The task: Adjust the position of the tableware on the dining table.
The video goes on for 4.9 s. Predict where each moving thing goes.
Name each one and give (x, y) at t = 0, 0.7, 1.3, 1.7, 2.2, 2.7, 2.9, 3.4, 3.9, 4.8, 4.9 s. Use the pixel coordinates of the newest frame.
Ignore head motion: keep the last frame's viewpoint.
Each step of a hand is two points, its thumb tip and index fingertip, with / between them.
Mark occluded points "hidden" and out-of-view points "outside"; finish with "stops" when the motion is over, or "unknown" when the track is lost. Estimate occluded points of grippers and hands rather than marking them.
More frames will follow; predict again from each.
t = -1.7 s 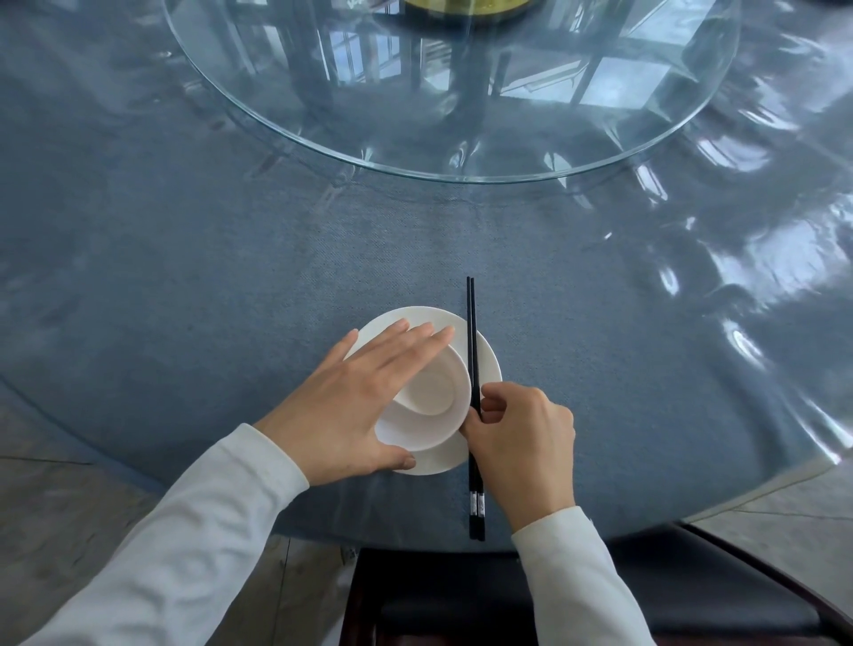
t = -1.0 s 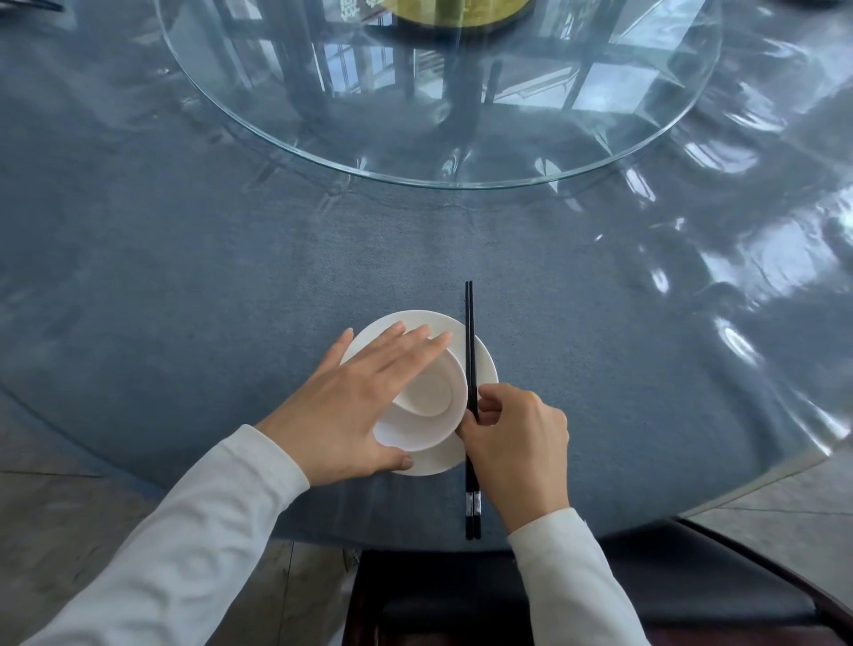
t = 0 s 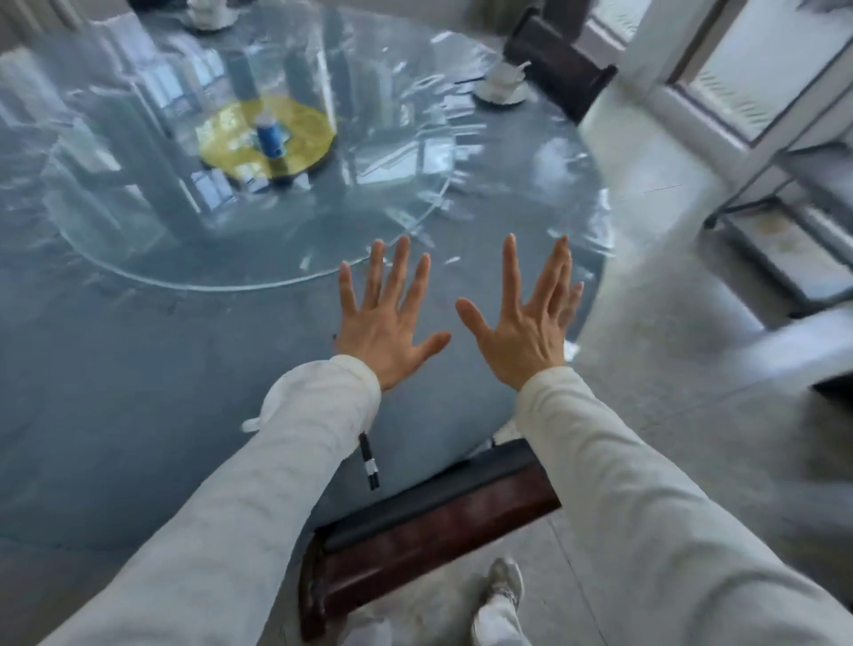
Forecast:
white soup spoon: (518, 69) (518, 69) (518, 69) (518, 69) (518, 69) (518, 69) (518, 69) (518, 69) (518, 69) (494, 77) (496, 77)
left hand: (443, 331)/(411, 257) (840, 279)/(802, 208) outside/(835, 72) (828, 56)/(808, 12) (773, 7)/outside outside outside outside (534, 36)/(525, 58) (507, 66)/(483, 58) (512, 68)/(482, 56)
right hand: (454, 302)/(505, 243) outside outside outside outside outside outside outside (521, 23)/(509, 30) (487, 67)/(495, 49) (487, 73)/(494, 56)

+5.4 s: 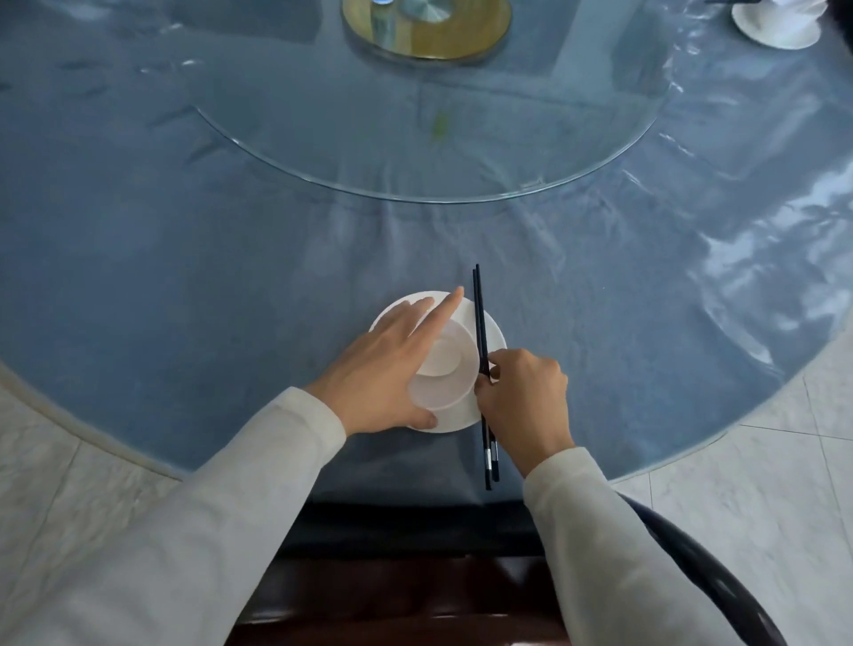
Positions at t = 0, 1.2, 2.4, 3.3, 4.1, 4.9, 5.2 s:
black chopsticks: (485, 373) (484, 372) (483, 372) (460, 374) (463, 373) (497, 316) (497, 316)
small white bowl: (439, 364) (437, 360) (431, 361) (407, 362) (414, 359) stops
white soup spoon: (437, 360) (430, 358) (412, 363) (388, 363) (406, 357) (357, 361) (357, 361)
left hand: (438, 423)/(457, 286) (450, 419)/(450, 282) (362, 386)/(369, 380) (308, 343)/(317, 369) (430, 415)/(406, 281) (613, 327)/(552, 194) outside
right hand: (492, 373)/(501, 390) (487, 364)/(504, 390) (501, 356)/(500, 357) (480, 346)/(485, 355) (467, 368)/(495, 388) (640, 307)/(741, 247) outside

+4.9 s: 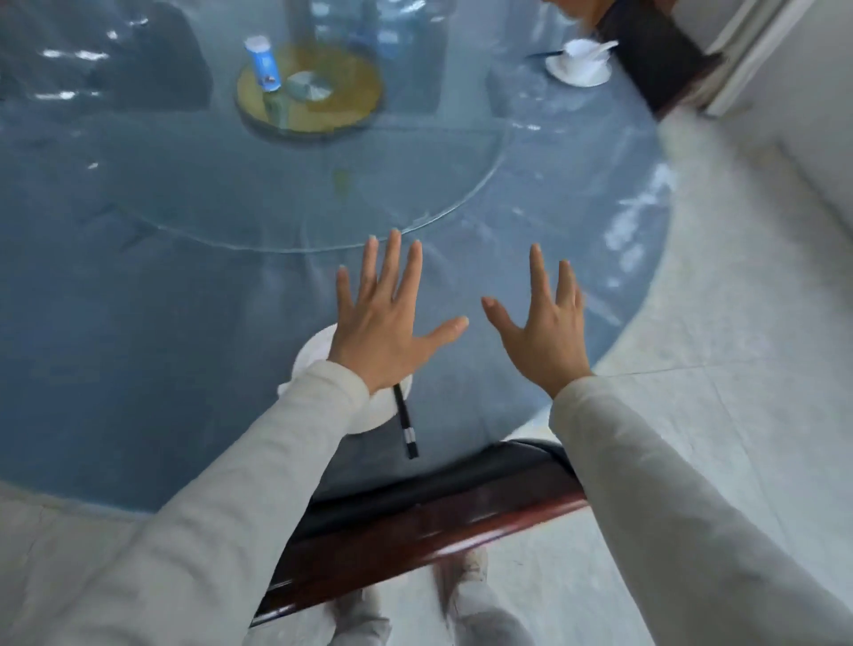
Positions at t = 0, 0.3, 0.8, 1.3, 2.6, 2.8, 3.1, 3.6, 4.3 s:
left hand: (458, 318)/(407, 242) (686, 274)/(639, 177) outside outside outside outside (621, 12)/(595, 17) (578, 28)/(566, 51) (601, 56)/(570, 26)
right hand: (483, 301)/(533, 251) (740, 271)/(849, 212) outside outside outside outside outside (573, 37)/(579, 32) (567, 54)/(571, 50)

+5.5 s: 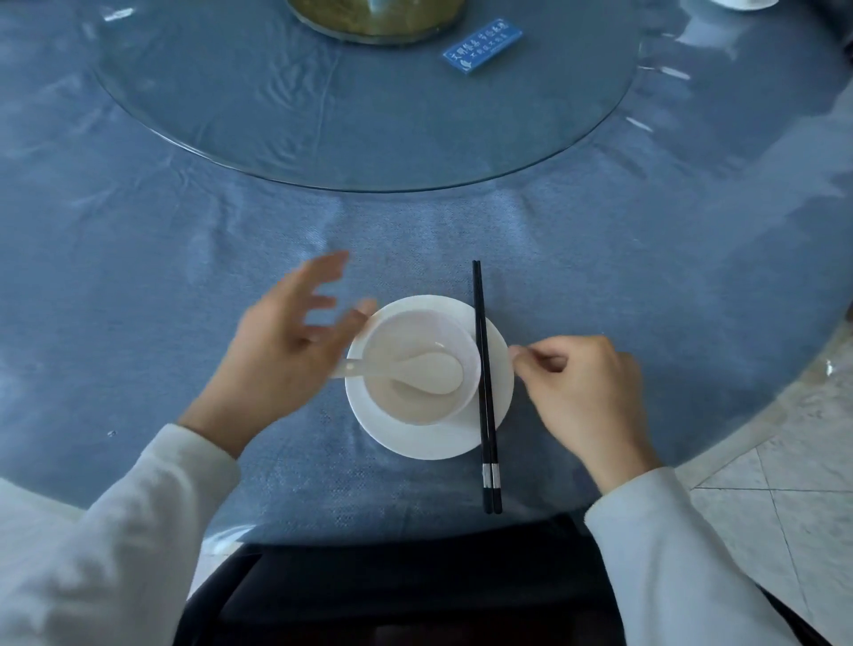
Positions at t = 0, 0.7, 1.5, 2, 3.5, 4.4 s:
black chopsticks: (485, 386) (484, 385) (462, 384) (462, 382) (446, 379) (455, 359)
small white bowl: (421, 366) (416, 365) (383, 356) (383, 355) (389, 356) (391, 346)
white plate: (429, 378) (426, 377) (395, 370) (395, 359) stops
white soup spoon: (407, 370) (397, 369) (365, 360) (365, 359) (379, 365) (372, 370)
left hand: (382, 325)/(365, 266) (344, 385)/(351, 389) (310, 378)/(316, 379) (251, 294)/(257, 317) (404, 419)/(387, 280) (368, 294)/(308, 189)
right hand: (512, 343)/(528, 372) (497, 365)/(496, 371) (467, 361)/(458, 351) (451, 352)/(469, 354) (443, 360)/(463, 388) (449, 296)/(516, 215)

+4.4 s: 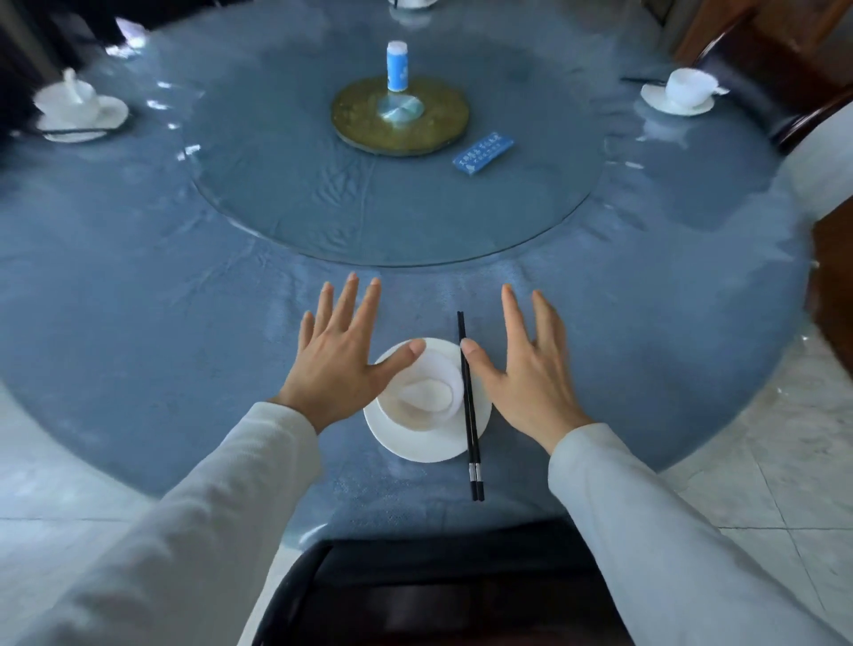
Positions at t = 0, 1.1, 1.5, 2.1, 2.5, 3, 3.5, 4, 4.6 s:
black chopsticks: (656, 81) (656, 81) (656, 81) (656, 81) (656, 81) (656, 81) (656, 81) (668, 96) (667, 94)
white soup spoon: (716, 89) (716, 89) (716, 89) (716, 89) (716, 89) (716, 89) (716, 89) (701, 81) (701, 77)
left hand: (419, 343)/(374, 277) outside outside outside outside (780, 17)/(729, 19) (709, 69)/(677, 67) stops
right hand: (469, 343)/(511, 288) outside outside outside outside outside (681, 63)/(676, 69) (671, 89)/(673, 84) (668, 85)/(671, 84)

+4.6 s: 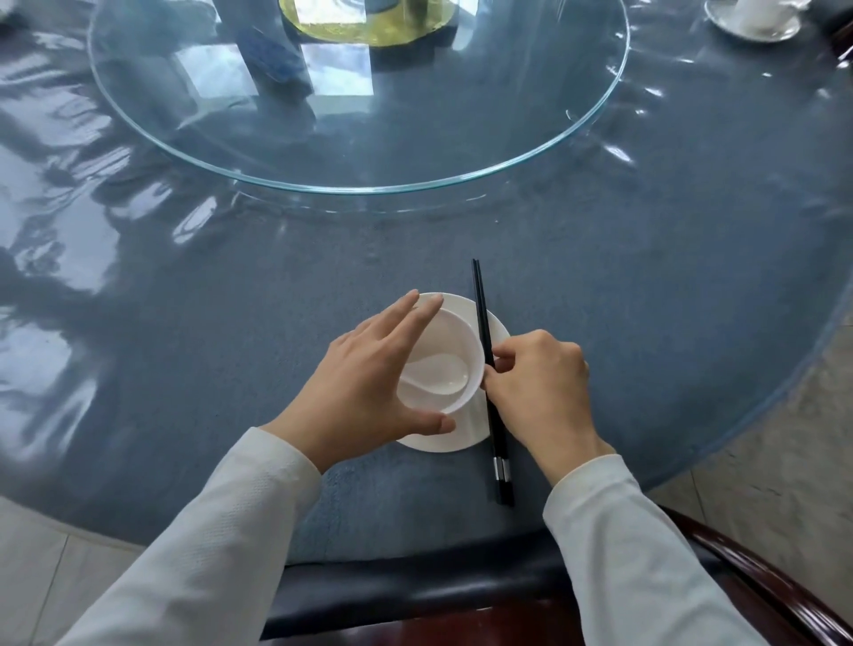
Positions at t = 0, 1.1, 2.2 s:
black chopsticks: (490, 381) (492, 381) (433, 389)
small white bowl: (435, 360) (427, 364) (366, 365)
white plate: (439, 374) (437, 374) (379, 376)
white soup spoon: (428, 374) (410, 374) (349, 373)
left hand: (458, 423)/(443, 288) (357, 385)/(371, 391) (293, 385)/(310, 387)
right hand: (488, 360)/(503, 374) (509, 356)/(506, 356) (453, 361)/(445, 366)

